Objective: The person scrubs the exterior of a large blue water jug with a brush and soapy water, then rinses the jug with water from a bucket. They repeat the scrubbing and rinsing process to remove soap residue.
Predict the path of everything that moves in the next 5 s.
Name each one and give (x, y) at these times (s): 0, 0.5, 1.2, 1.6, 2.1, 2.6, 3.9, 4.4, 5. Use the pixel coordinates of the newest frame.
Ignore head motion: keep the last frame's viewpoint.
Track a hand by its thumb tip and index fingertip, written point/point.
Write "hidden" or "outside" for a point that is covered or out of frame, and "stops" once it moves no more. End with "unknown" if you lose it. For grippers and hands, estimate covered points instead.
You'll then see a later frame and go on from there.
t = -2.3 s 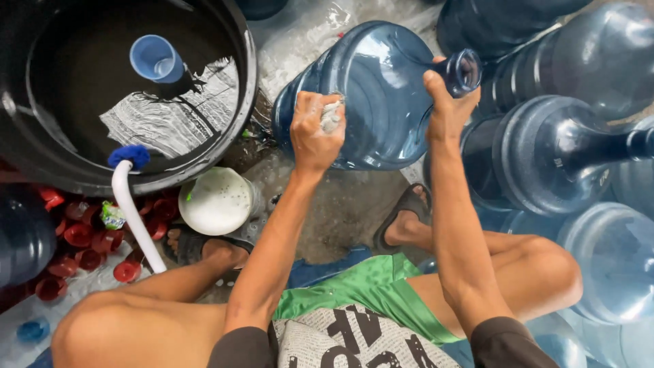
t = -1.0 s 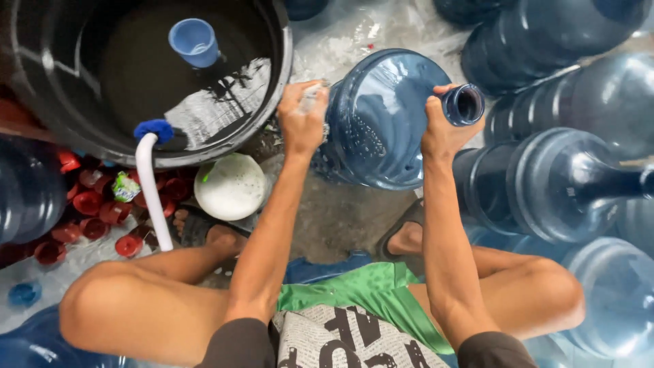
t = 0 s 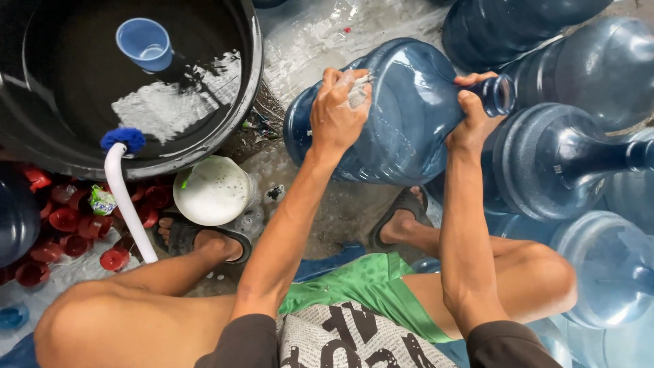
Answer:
large blue water jug: (386, 112) (378, 109) (395, 112) (395, 115) (393, 112) (393, 112) (378, 136) (370, 133) (377, 113)
soapy white scrubbing cloth: (358, 90) (341, 91) (374, 164) (373, 150) (376, 107) (373, 91) (382, 71) (376, 46) (357, 92)
left hand: (365, 87)/(365, 73) (350, 88)/(348, 72) (383, 159)/(377, 144) (383, 134)/(377, 121) (385, 94)/(383, 74) (388, 88)/(371, 60) (389, 80)/(382, 60) (386, 64)/(379, 53) (367, 99)/(358, 72)
right hand: (463, 93)/(475, 84) (447, 86)/(455, 80) (491, 90)/(502, 85) (484, 97)/(500, 86) (480, 95)/(492, 89) (478, 99)/(487, 92) (434, 123)/(453, 110) (424, 124)/(443, 110) (445, 95)/(465, 90)

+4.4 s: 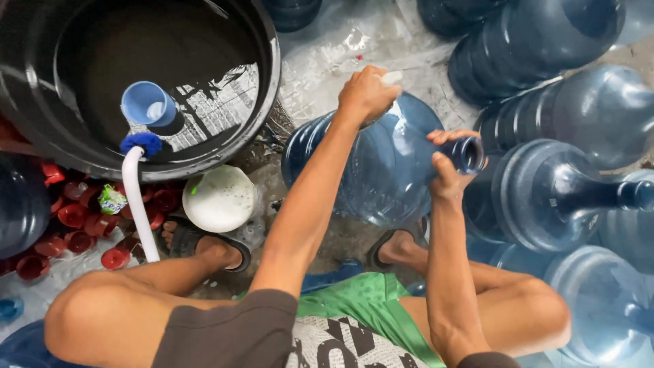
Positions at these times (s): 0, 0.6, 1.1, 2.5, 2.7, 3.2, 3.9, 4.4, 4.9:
large blue water jug: (380, 158) (388, 141) (372, 157) (384, 130) (380, 138) (378, 142) (360, 150) (364, 137) (364, 134)
soapy white scrubbing cloth: (390, 79) (370, 120) (360, 80) (340, 120) (340, 109) (374, 170) (359, 169) (346, 147) (353, 175)
left hand: (398, 96)/(393, 85) (379, 127)/(372, 102) (372, 86)/(368, 69) (351, 106)/(351, 83) (350, 105)/(354, 83) (382, 156)/(384, 137) (376, 156)/(381, 136) (358, 143)/(360, 121) (356, 169)/(357, 148)
right hand: (432, 154)/(450, 142) (452, 128)/(471, 125) (440, 120)/(455, 116) (428, 127)/(447, 116) (428, 130)/(444, 124) (433, 122)/(446, 122) (409, 134)/(426, 130) (382, 113)/(398, 106) (377, 114)/(397, 107)

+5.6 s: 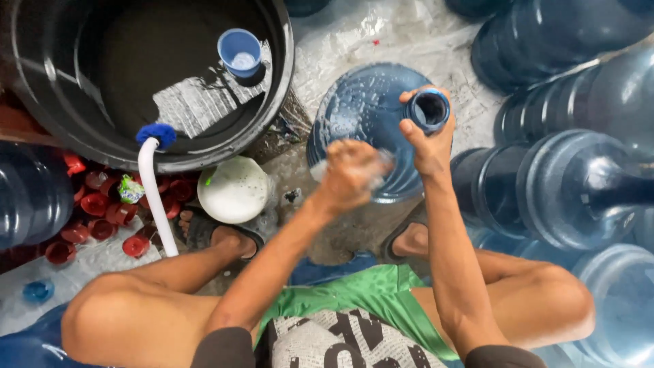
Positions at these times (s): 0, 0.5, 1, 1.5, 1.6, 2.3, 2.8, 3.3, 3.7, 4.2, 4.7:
large blue water jug: (374, 131) (382, 132) (376, 136) (382, 141) (384, 135) (404, 136) (406, 142) (410, 132) (407, 131) stops
soapy white scrubbing cloth: (358, 172) (351, 166) (359, 199) (364, 83) (360, 114) (390, 179) (403, 174) (390, 184) (396, 177) (425, 152) (429, 157)
left hand: (367, 170)/(381, 164) (358, 177)/(362, 154) (358, 193)/(368, 178) (374, 95)/(383, 82) (371, 110)/(378, 100) (375, 152)/(393, 146) (454, 104)/(445, 104) (448, 105)/(440, 101) (457, 112)/(444, 106) (454, 122)/(450, 106) (442, 111)/(443, 94)
right hand: (398, 119)/(414, 98) (402, 121)/(414, 97) (401, 125)/(417, 99) (401, 121)/(411, 102) (403, 118)/(412, 100) (369, 194)/(400, 167) (417, 154)/(435, 136) (385, 185)/(396, 169) (382, 181)/(387, 167) (430, 122)/(439, 107) (433, 134)/(442, 115)

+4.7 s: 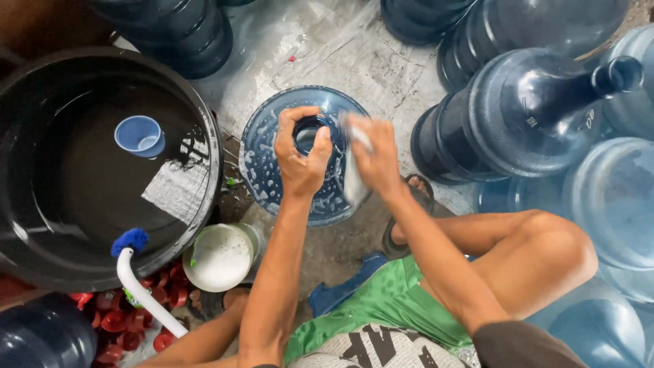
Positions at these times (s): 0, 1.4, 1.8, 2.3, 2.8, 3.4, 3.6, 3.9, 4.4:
large blue water jug: (307, 153) (298, 168) (298, 168) (298, 167) (303, 161) (302, 170) (295, 169) (295, 174) (311, 149)
soapy white scrubbing cloth: (355, 158) (258, 242) (253, 246) (287, 181) (311, 191) (309, 206) (312, 210) (311, 205) (224, 250)
left hand: (324, 124)/(318, 109) (261, 246)/(249, 214) (263, 237)/(254, 231) (287, 184)/(277, 162) (321, 195)/(307, 179) (315, 205)/(315, 198) (331, 204)/(327, 193) (326, 194)/(324, 189) (205, 227)/(197, 226)
right hand: (348, 135)/(346, 116) (267, 247)/(260, 217) (266, 256)/(250, 222) (289, 158)/(291, 121) (286, 149)/(291, 138) (286, 165)/(291, 141) (290, 162)/(292, 142) (293, 163)/(293, 142) (318, 108)/(325, 94)

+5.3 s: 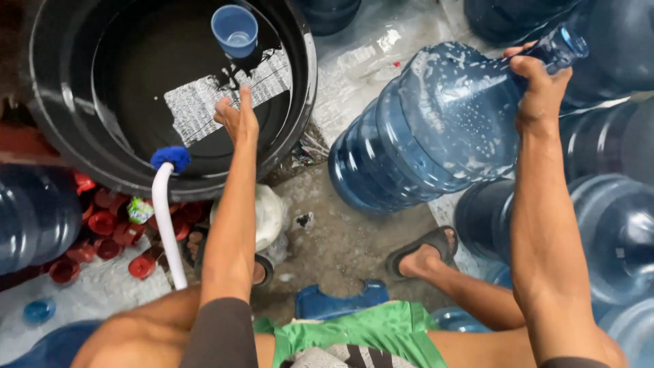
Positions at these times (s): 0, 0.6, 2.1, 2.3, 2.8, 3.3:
large blue water jug: (434, 128) (423, 111) (415, 128) (413, 127) (408, 116) (411, 132)
small blue plastic cup: (235, 31) (259, 62) outside outside (297, 18) (251, 116)
left hand: (245, 88)/(229, 99) (250, 75)/(237, 61) outside outside (275, 53)/(251, 6) (253, 138)/(241, 117)
right hand: (516, 62)/(523, 53) (483, 26)/(487, 15) (412, 32)/outside (419, 35)/(448, 21) (411, 41)/(448, 25) (422, 77)/(450, 47)

